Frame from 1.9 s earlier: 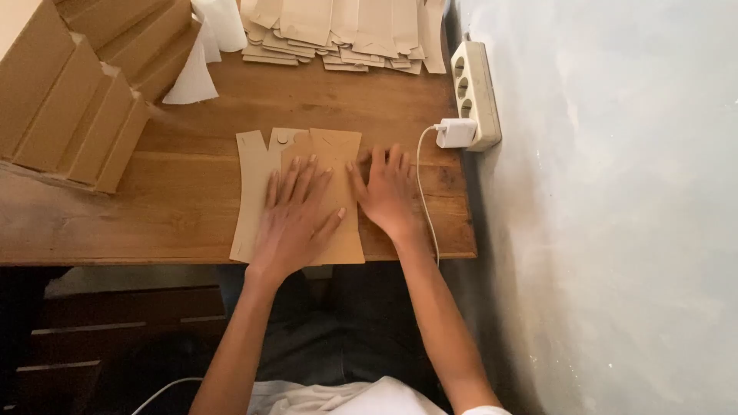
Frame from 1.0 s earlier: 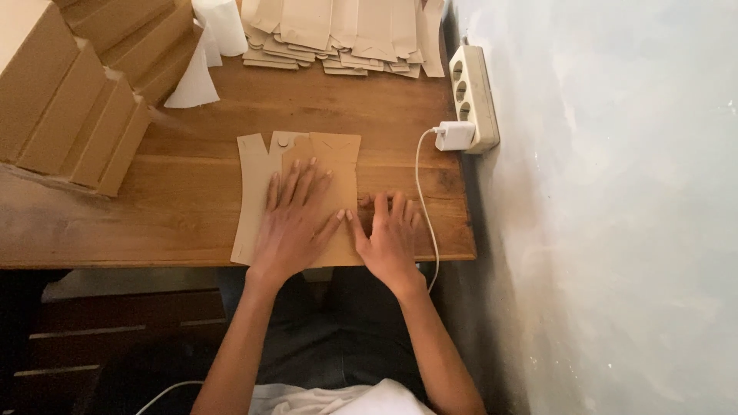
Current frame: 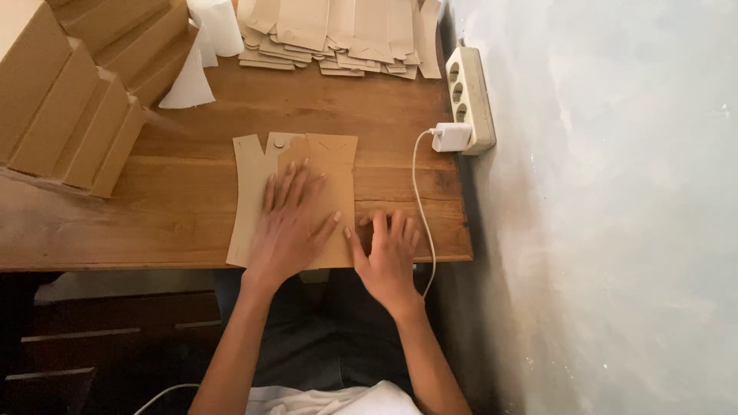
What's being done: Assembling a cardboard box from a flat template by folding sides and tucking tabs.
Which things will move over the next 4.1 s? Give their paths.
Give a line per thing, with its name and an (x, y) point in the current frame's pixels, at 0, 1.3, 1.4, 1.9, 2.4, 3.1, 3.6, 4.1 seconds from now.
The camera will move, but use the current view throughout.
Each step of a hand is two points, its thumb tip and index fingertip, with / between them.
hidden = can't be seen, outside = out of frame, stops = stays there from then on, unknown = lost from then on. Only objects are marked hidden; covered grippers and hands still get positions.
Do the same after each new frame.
brown cardboard box template: (311, 201) (310, 201) (310, 200) (310, 200) (327, 200) (338, 202) (312, 200) (343, 198)
left hand: (339, 214)/(323, 179) (323, 206)/(293, 171) (325, 207)/(295, 170) (311, 200)/(285, 165) (338, 198)/(329, 157) (297, 232)/(248, 194) (257, 228)/(236, 189) (328, 241)/(326, 222)
right hand: (348, 231)/(367, 230) (350, 235)/(366, 234) (349, 232)/(365, 233) (350, 177)/(364, 176) (417, 218)/(414, 225) (370, 233)/(368, 219) (302, 242)/(305, 203) (429, 208)/(432, 201)

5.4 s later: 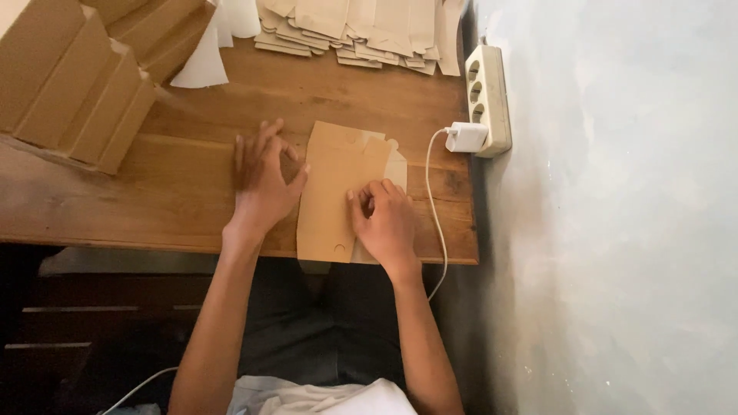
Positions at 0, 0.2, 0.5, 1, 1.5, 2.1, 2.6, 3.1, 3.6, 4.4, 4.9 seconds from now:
left hand: (307, 167)/(294, 164) (303, 209)/(291, 203) (302, 214)/(290, 207) (308, 145)/(295, 135) (309, 201)/(298, 192) (307, 184)/(294, 179) (313, 165)/(302, 160) (312, 220)/(294, 204) (314, 156)/(297, 136) (311, 219)/(291, 200) (307, 172)/(294, 162)

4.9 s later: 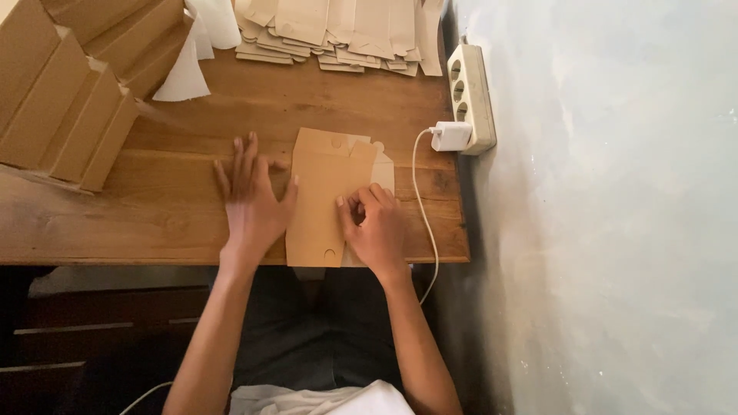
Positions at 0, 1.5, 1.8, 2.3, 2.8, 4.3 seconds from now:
brown cardboard box template: (336, 197) (337, 197) (337, 196) (339, 196) (342, 196) (294, 183)
left hand: (294, 181)/(281, 172) (296, 168)/(285, 153) (297, 178)/(287, 159) (318, 229)/(309, 198) (361, 223)/(355, 164) (349, 272)/(362, 219)
right hand: (340, 198)/(349, 212) (341, 199)/(349, 212) (347, 202)/(353, 211) (392, 186)/(385, 195) (378, 186)/(374, 197) (398, 195)/(391, 197)

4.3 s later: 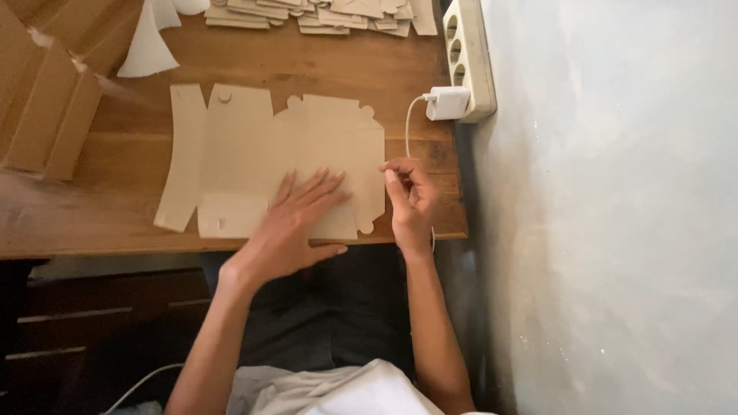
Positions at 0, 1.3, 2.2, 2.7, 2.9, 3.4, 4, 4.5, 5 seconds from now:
brown cardboard box template: (277, 161) (263, 139) (266, 93) (271, 93) (270, 91) (270, 93) (273, 94) (274, 93) (278, 72)
left hand: (341, 253)/(353, 197) (314, 161)/(314, 157) (331, 105)/(334, 112) (328, 101)/(332, 110) (328, 104)/(333, 109) (329, 103)/(334, 108) (331, 110)/(336, 112) (334, 117)/(335, 116) (297, 121)/(296, 110)
right hand: (389, 171)/(381, 172) (374, 192)/(347, 168) (346, 104)/(338, 73) (351, 118)/(350, 106) (345, 117)/(347, 109) (347, 118)/(352, 107) (350, 124)/(350, 109) (341, 119)/(342, 111) (347, 79)/(357, 94)

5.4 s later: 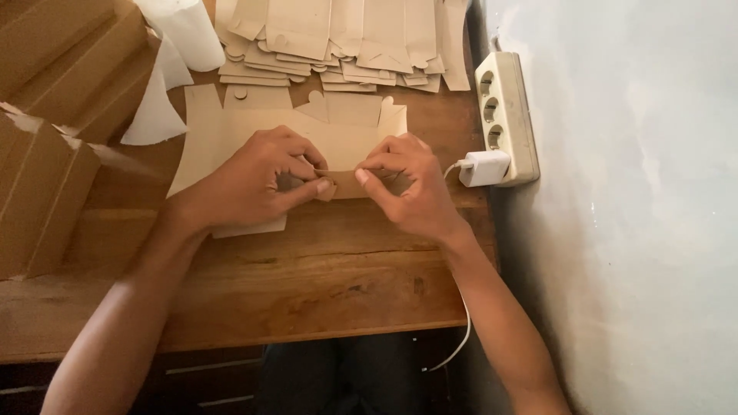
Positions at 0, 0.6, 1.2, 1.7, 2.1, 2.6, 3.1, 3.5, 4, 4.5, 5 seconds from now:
brown cardboard box template: (300, 150) (295, 152) (295, 148) (292, 154) (290, 150) (290, 144) (290, 142) (293, 146) (354, 146) (376, 134) (340, 153)
left hand: (331, 193)/(331, 202) (327, 192)/(338, 182) (326, 194)/(332, 177) (324, 213)/(338, 176) (321, 210)/(333, 182) (329, 202)/(328, 172) (327, 212)/(332, 171) (330, 207)/(333, 173) (333, 214)/(333, 195) (297, 133)/(296, 140) (262, 80)/(267, 73)
right hand: (356, 173)/(356, 181) (355, 171)/(350, 180) (342, 195)/(341, 192) (335, 198)/(340, 200) (334, 203)/(339, 201) (335, 198)/(343, 197) (333, 199)/(344, 197) (372, 166)/(362, 134) (411, 140)/(414, 103) (401, 154)/(466, 110) (360, 208)/(371, 195)

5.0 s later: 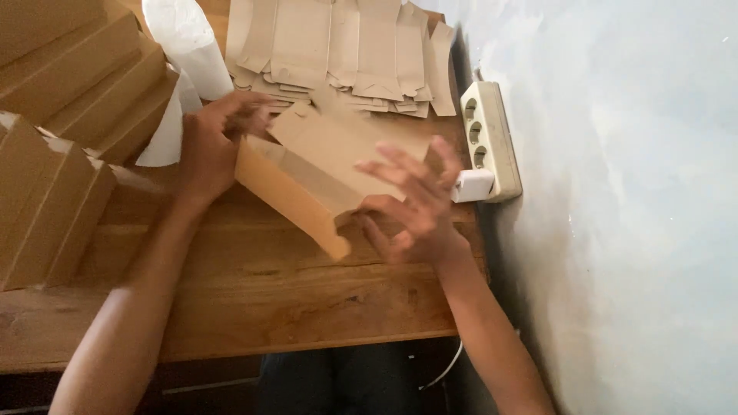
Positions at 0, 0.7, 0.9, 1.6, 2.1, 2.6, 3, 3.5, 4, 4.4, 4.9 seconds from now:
brown cardboard box template: (337, 173) (332, 160) (338, 141) (350, 142) (352, 139) (350, 139) (352, 141) (355, 141) (356, 139) (355, 140) (344, 130)
left hand: (268, 110)/(272, 104) (287, 128)/(301, 116) (274, 113)/(300, 105) (300, 188)/(286, 157) (313, 166)/(305, 170) (313, 174)/(297, 180) (318, 182)/(295, 184) (313, 186)/(303, 189) (316, 183)/(291, 190) (313, 189)/(288, 195) (309, 171)/(283, 182)
right hand: (355, 221)/(365, 210) (327, 218)/(324, 216) (317, 199)/(317, 199) (332, 164)/(328, 166) (332, 167)/(330, 169) (331, 165)/(330, 171) (328, 170)/(326, 180) (325, 171)/(322, 177) (329, 172)/(329, 179) (326, 173)/(328, 179) (357, 169)/(349, 132)

